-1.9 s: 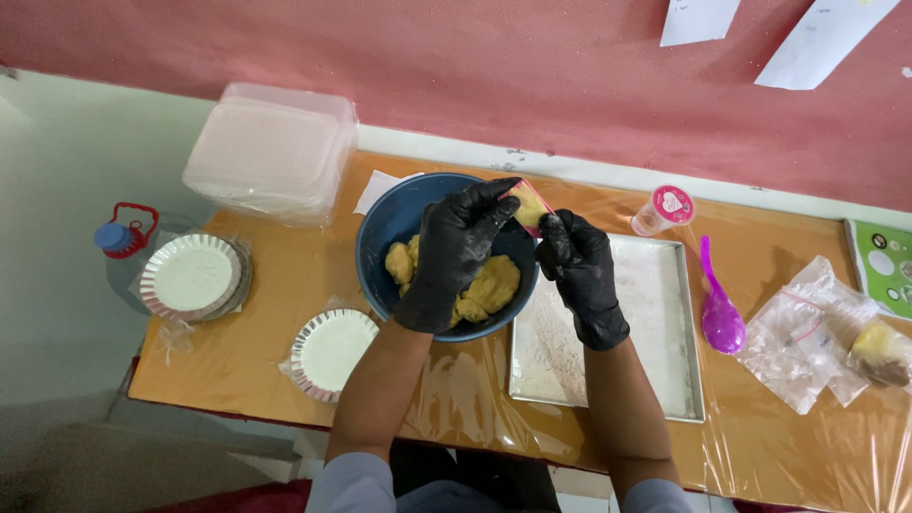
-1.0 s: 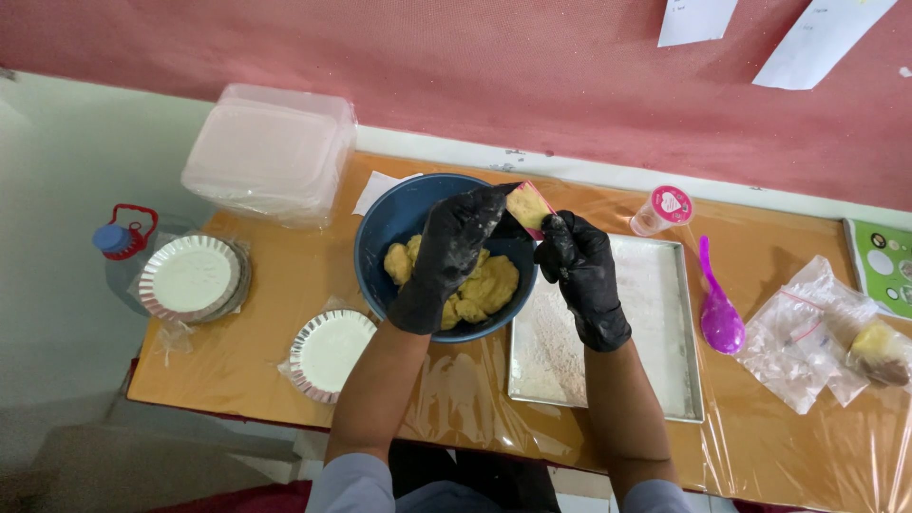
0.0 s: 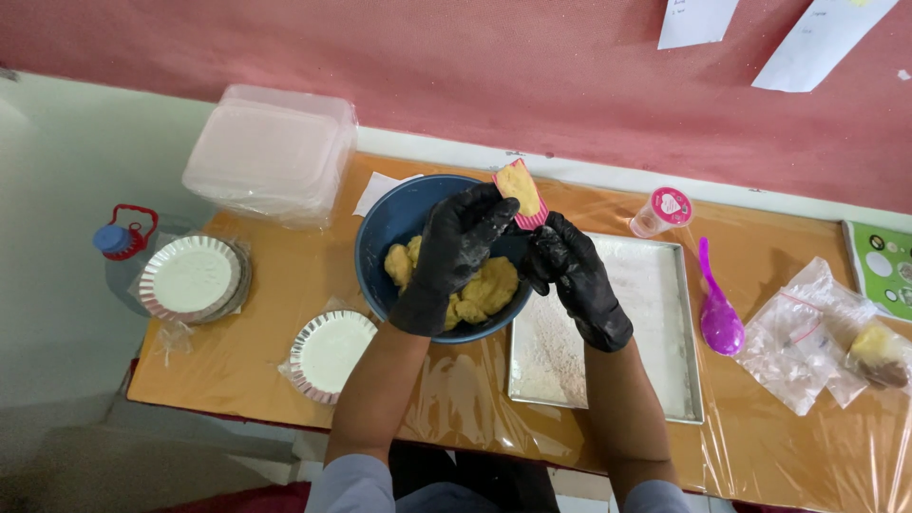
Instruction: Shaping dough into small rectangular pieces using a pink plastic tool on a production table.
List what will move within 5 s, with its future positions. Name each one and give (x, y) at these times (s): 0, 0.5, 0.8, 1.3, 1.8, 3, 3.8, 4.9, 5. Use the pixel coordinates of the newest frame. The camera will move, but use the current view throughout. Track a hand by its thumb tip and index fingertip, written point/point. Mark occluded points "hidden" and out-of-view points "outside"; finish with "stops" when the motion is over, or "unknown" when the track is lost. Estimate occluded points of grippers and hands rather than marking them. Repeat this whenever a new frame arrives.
small piece of yellow dough: (517, 188) (515, 189) (517, 187) (516, 187) (518, 187) (505, 192) stops
left hand: (512, 202)/(508, 199) (515, 203)/(509, 206) (533, 210)/(521, 212) (528, 209)/(520, 211) (529, 210)/(524, 210) (540, 213)/(519, 211) (521, 201)/(513, 198) (513, 199)/(501, 211) (516, 203)/(499, 217)
right hand: (540, 240)/(525, 225) (539, 241)/(533, 216) (540, 237)/(535, 214) (541, 237)/(534, 214) (540, 237)/(528, 217) (512, 247)/(515, 217) (513, 248)/(513, 220) (524, 255)/(525, 217) (528, 253)/(528, 214)

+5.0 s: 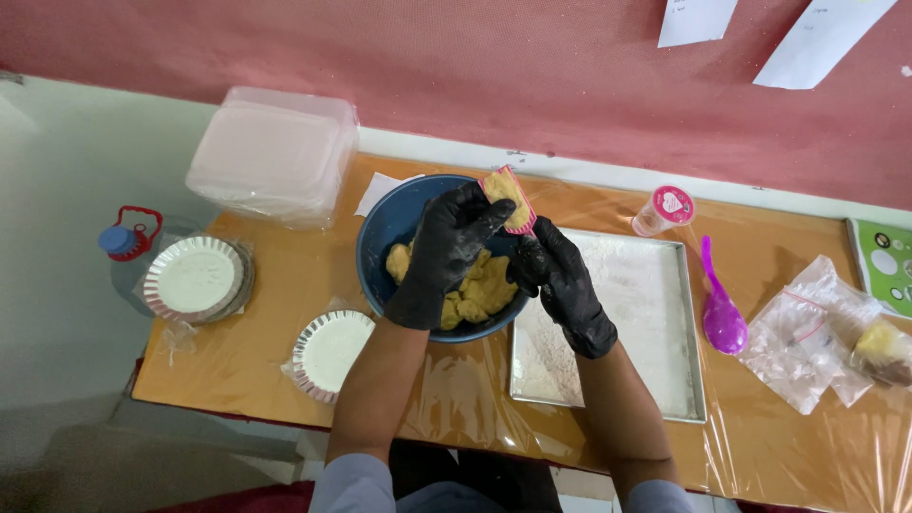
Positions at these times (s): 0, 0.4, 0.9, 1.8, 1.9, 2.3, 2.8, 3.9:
pink plastic ridged dough mold: (520, 224) (526, 224) (540, 227) (541, 223) (542, 224) (538, 231) (533, 225) (521, 229)
small piece of yellow dough: (507, 198) (515, 201) (529, 206) (532, 206) (534, 206) (531, 210) (527, 205) (513, 206)
left hand: (517, 202)/(500, 216) (509, 204)/(501, 215) (526, 221)/(522, 220) (525, 220)/(519, 230) (526, 220)/(519, 231) (521, 222)/(517, 230) (534, 233)/(524, 222) (539, 215)/(530, 221)
right hand: (529, 252)/(529, 213) (532, 245)/(523, 215) (529, 236)/(523, 252) (536, 232)/(527, 252) (535, 234)/(526, 250) (535, 229)/(520, 256) (549, 225)/(527, 255) (535, 223)/(514, 224)

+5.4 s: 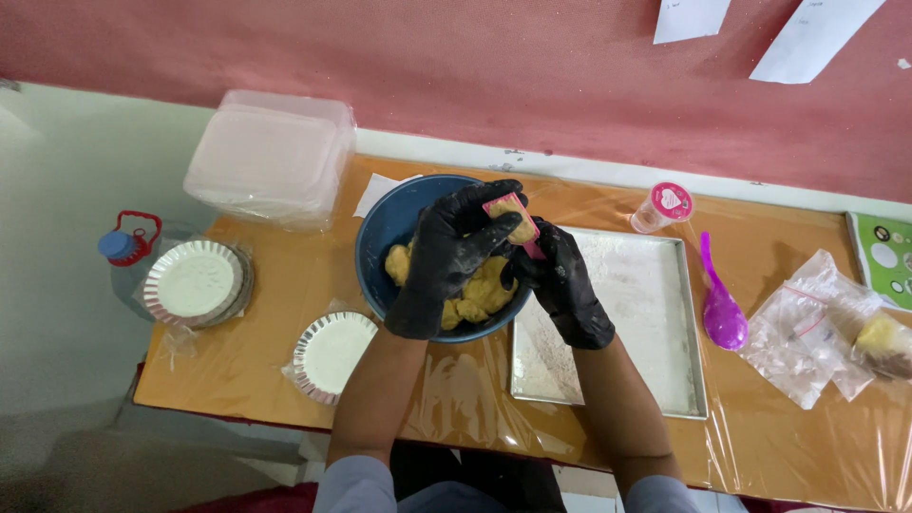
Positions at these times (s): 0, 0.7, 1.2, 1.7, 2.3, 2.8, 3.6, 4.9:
pink plastic ridged dough mold: (523, 237) (517, 242) (521, 238) (525, 233) (528, 233) (527, 234) (491, 203) (481, 204)
small piece of yellow dough: (512, 219) (505, 229) (511, 221) (514, 215) (519, 215) (517, 215) (469, 184) (461, 187)
left hand: (525, 220)/(515, 191) (506, 211)/(504, 189) (506, 204)/(508, 187) (491, 196)/(498, 182) (502, 210)/(504, 195) (502, 203)/(496, 189) (501, 192)/(493, 209) (497, 195)/(485, 198)
right hand: (527, 231)/(516, 242) (513, 250)/(510, 241) (535, 235)/(520, 241) (538, 230)/(529, 241) (538, 228)/(534, 239) (535, 230)/(527, 238) (521, 238)/(513, 222) (513, 245)/(505, 229)

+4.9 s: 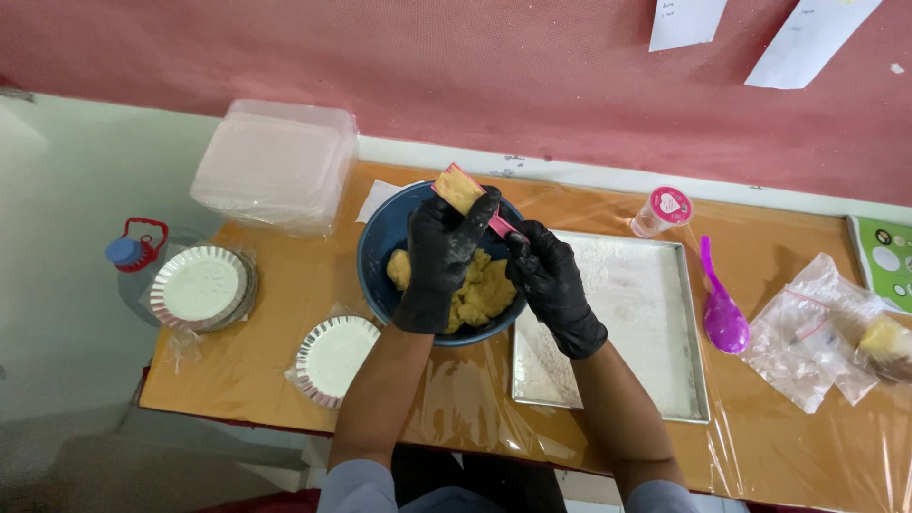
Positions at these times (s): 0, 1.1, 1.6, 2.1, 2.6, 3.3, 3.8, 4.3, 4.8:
pink plastic ridged dough mold: (482, 209) (498, 203) (492, 206) (484, 203) (482, 210) (484, 210) (524, 185) (476, 184) (485, 236)
small piece of yellow dough: (462, 192) (480, 181) (476, 184) (466, 186) (466, 194) (465, 194) (518, 159) (486, 161) (510, 240)
left hand: (496, 200)/(485, 203) (498, 205)/(494, 211) (501, 206)/(494, 200) (509, 199)/(504, 194) (484, 186)/(478, 184) (482, 185)/(483, 181) (507, 213)/(508, 170) (464, 222)/(466, 197) (479, 224)/(474, 227)
right hand: (513, 250)/(505, 234) (523, 243)/(516, 225) (522, 247)/(511, 231) (514, 247)/(507, 226) (517, 248)/(509, 229) (516, 244)/(508, 228) (532, 214)/(517, 220) (513, 244)/(507, 227) (503, 255)/(508, 214)

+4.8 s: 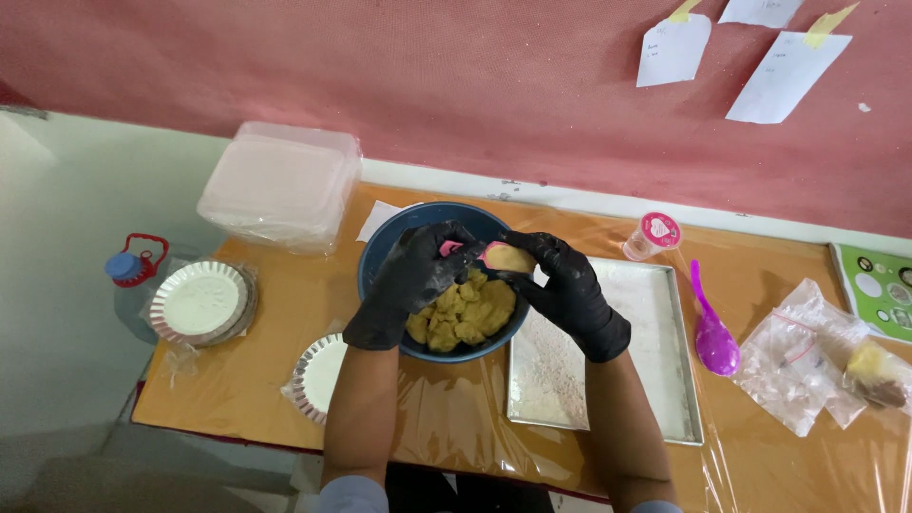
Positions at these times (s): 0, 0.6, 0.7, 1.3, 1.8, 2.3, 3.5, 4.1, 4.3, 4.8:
pink plastic ridged dough mold: (484, 255) (482, 242) (482, 243) (477, 244) (478, 248) (472, 245) stops
small piece of yellow dough: (509, 259) (498, 262) (496, 261) (491, 266) (491, 268) stops
left hand: (479, 243)/(474, 246) (466, 212)/(472, 207) (463, 214)/(463, 215) (469, 212)/(466, 228) (471, 220)/(464, 233) (461, 213)/(459, 225) (454, 208)/(453, 226) stops
right hand: (501, 274)/(507, 234) (473, 279)/(497, 244) (481, 278)/(500, 242) (479, 278)/(488, 242) (481, 276)/(488, 247) (475, 277)/(481, 241) (471, 280)/(474, 245) (457, 284)/(466, 242) (468, 279)/(476, 233) (472, 282)/(477, 237)

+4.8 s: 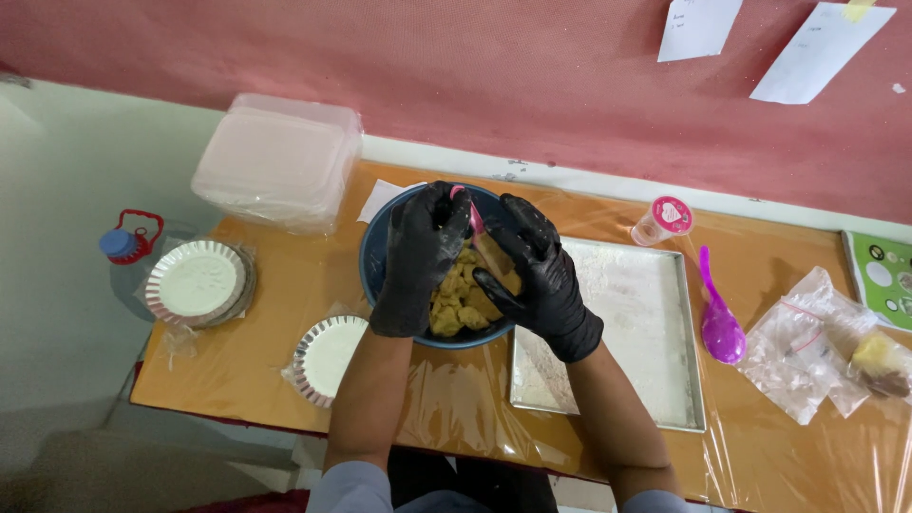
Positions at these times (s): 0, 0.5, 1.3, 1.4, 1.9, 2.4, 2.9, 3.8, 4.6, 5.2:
pink plastic ridged dough mold: (477, 231) (475, 231) (478, 230) (478, 230) (474, 229) (473, 234) (475, 234) (467, 228) (462, 226) (459, 227)
left hand: (461, 189)/(459, 209) (455, 188)/(451, 205) (458, 185)/(453, 206) (458, 187)/(454, 207) (455, 192)/(450, 213) (457, 191)/(452, 216) (459, 189)/(453, 214) (440, 188)/(439, 209) (436, 185)/(436, 207) (432, 180)/(435, 208)
right hand: (479, 267)/(486, 221) (478, 268)/(482, 227) (488, 262)/(494, 221) (487, 261)/(497, 215) (478, 267)/(487, 219) (473, 270)/(478, 223) (468, 271)/(475, 223) (475, 270)/(475, 230) (468, 276)/(466, 233) (467, 276)/(463, 234)

